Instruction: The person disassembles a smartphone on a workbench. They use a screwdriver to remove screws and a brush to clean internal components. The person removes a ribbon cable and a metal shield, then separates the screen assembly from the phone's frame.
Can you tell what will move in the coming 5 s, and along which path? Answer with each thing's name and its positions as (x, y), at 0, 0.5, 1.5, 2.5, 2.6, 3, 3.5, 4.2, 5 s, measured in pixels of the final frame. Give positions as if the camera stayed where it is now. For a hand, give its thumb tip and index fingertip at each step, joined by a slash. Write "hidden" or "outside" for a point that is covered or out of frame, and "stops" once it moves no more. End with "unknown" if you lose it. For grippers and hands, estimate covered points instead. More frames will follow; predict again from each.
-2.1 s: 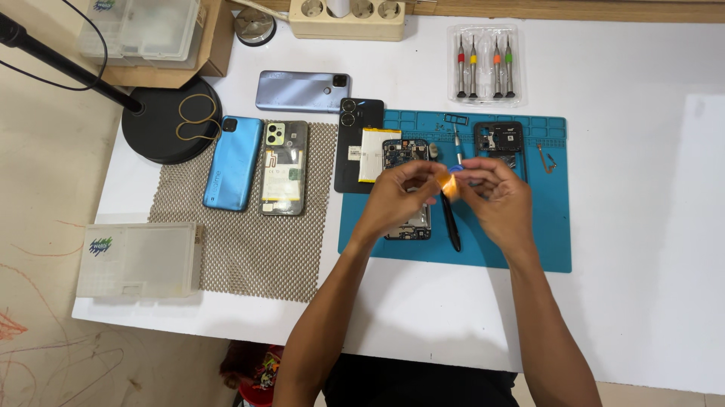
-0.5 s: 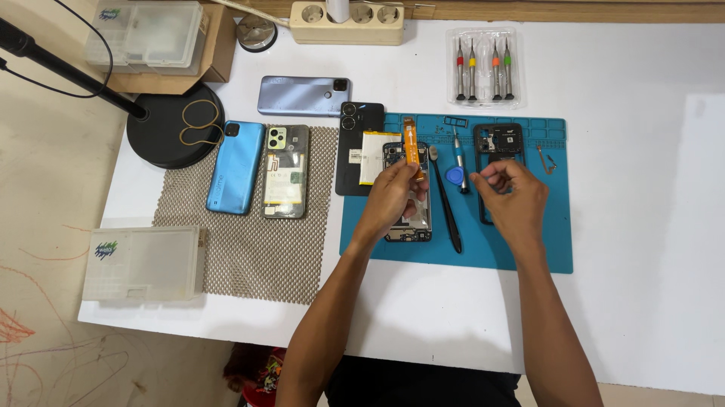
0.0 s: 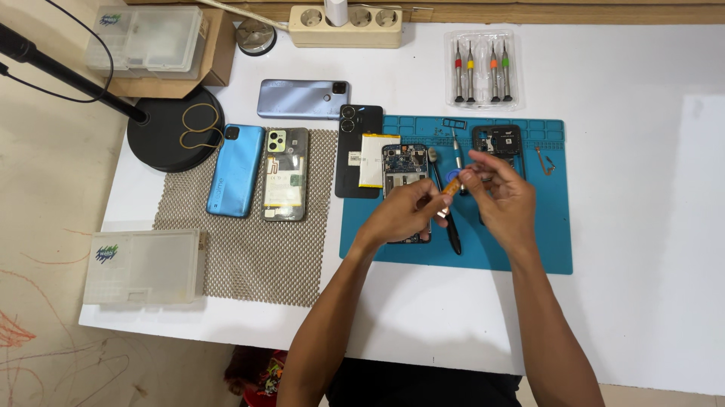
orange ribbon cable: (451, 189) (463, 179) (466, 176) (471, 190) (471, 189) (467, 180) (446, 198) (414, 176) (415, 182)
black toothbrush: (445, 206) (445, 206) (445, 206) (445, 206) (445, 206) (445, 206) (445, 206) (454, 186) (474, 185)
left hand: (450, 198)/(440, 209) (437, 196)/(440, 190) (431, 184)/(440, 179) (448, 204)/(448, 199) (448, 205)/(448, 199) (454, 208)/(456, 194) (453, 188)/(455, 178) (417, 163)/(422, 152) (418, 164)/(426, 154)
right hand: (466, 176)/(469, 156) (499, 159)/(484, 162) (508, 154)/(490, 163) (503, 156)/(493, 168) (503, 157)/(491, 169) (502, 161)/(490, 151) (466, 181)/(470, 161) (447, 193)/(452, 175) (460, 183)/(458, 175)

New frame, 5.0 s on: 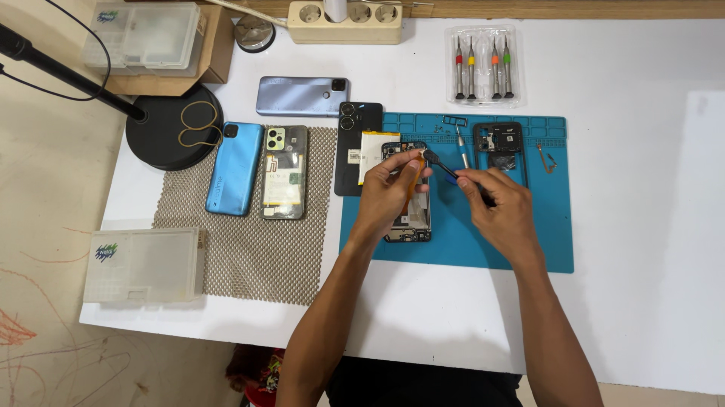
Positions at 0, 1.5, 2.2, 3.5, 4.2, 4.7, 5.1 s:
orange ribbon cable: (413, 181) (414, 183) (418, 178) (445, 180) (420, 192) (417, 187) (416, 187)
left hand: (417, 163)/(425, 153) (417, 162)/(426, 152) (412, 157)/(419, 145) (447, 189)/(449, 180) (424, 167)/(430, 157) (421, 164)/(428, 152) (419, 163)/(426, 152)

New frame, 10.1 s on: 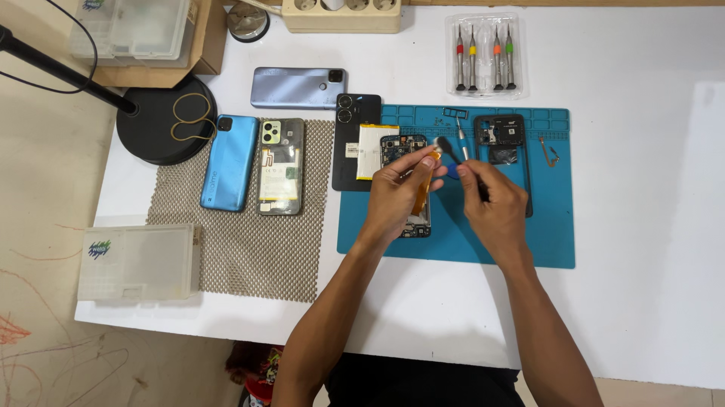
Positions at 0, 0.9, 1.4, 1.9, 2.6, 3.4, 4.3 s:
orange ribbon cable: (425, 184) (422, 183) (422, 183) (422, 183) (418, 191) (439, 159) (461, 167)
black toothbrush: (472, 180) (471, 184) (471, 183) (479, 179) (473, 178) (502, 174) (536, 161)
left hand: (430, 161)/(437, 149) (427, 159)/(432, 146) (428, 158)/(433, 145) (427, 160)/(433, 147) (407, 150)/(424, 139) (408, 150)/(418, 134) (420, 178)/(425, 160)
right hand: (460, 169)/(461, 165) (455, 174)/(458, 168) (456, 174)/(457, 168) (466, 169)/(467, 163) (458, 173)/(459, 183) (471, 170)/(491, 175) (501, 159)/(522, 165)

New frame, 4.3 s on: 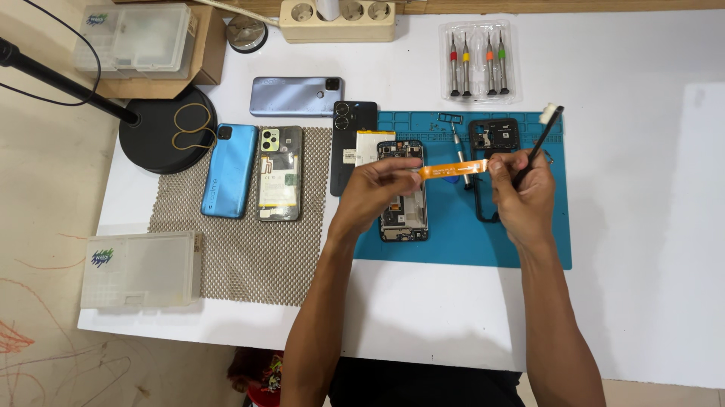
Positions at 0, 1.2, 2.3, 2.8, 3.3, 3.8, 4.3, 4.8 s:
orange ribbon cable: (453, 170) (463, 169) (428, 128) (420, 114) stops
black toothbrush: (527, 163) (517, 166) (466, 137) (457, 115) (452, 152) (455, 177) (477, 179) (497, 154)
opened phone chassis with exposed circuit board: (402, 192) (402, 192) (402, 192) (402, 192) (402, 192) (404, 189) (416, 180) (415, 181)
left hand: (415, 182)/(419, 164) (462, 210)/(463, 204) (422, 175)/(412, 173) (402, 163)/(393, 161) (380, 168)/(368, 175) (388, 175)/(376, 178) (404, 171)/(394, 158) (398, 168)/(399, 154)
right hand: (493, 161)/(513, 167) (481, 163)/(504, 169) (436, 154)/(458, 148) (429, 141)/(452, 128) (426, 172)/(447, 166) (426, 195)/(448, 189) (439, 185)/(467, 180) (490, 162)/(486, 171)

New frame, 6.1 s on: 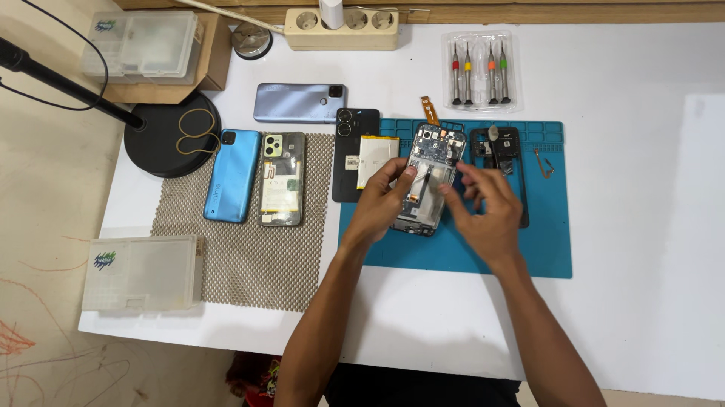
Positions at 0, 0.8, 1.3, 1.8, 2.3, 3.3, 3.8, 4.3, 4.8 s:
opened phone chassis with exposed circuit board: (428, 180) (445, 182) (445, 181) (446, 181) (444, 181) (440, 179) (441, 179) (442, 179) (447, 179)
left hand: (412, 170)/(422, 165) (424, 174)/(438, 165) (425, 174)/(437, 164) (427, 175)/(440, 163) (427, 174)/(440, 162) (421, 172)/(436, 160) (422, 173)/(437, 162) (421, 172)/(436, 161) (427, 174)/(441, 160)
right hand: (442, 190)/(457, 167) (453, 183)/(455, 180) (447, 181)/(452, 174) (450, 180)/(455, 175) (448, 181)/(453, 183) (442, 189)/(447, 193) (443, 190)/(447, 193) (442, 188)/(448, 189) (445, 186)/(454, 169)

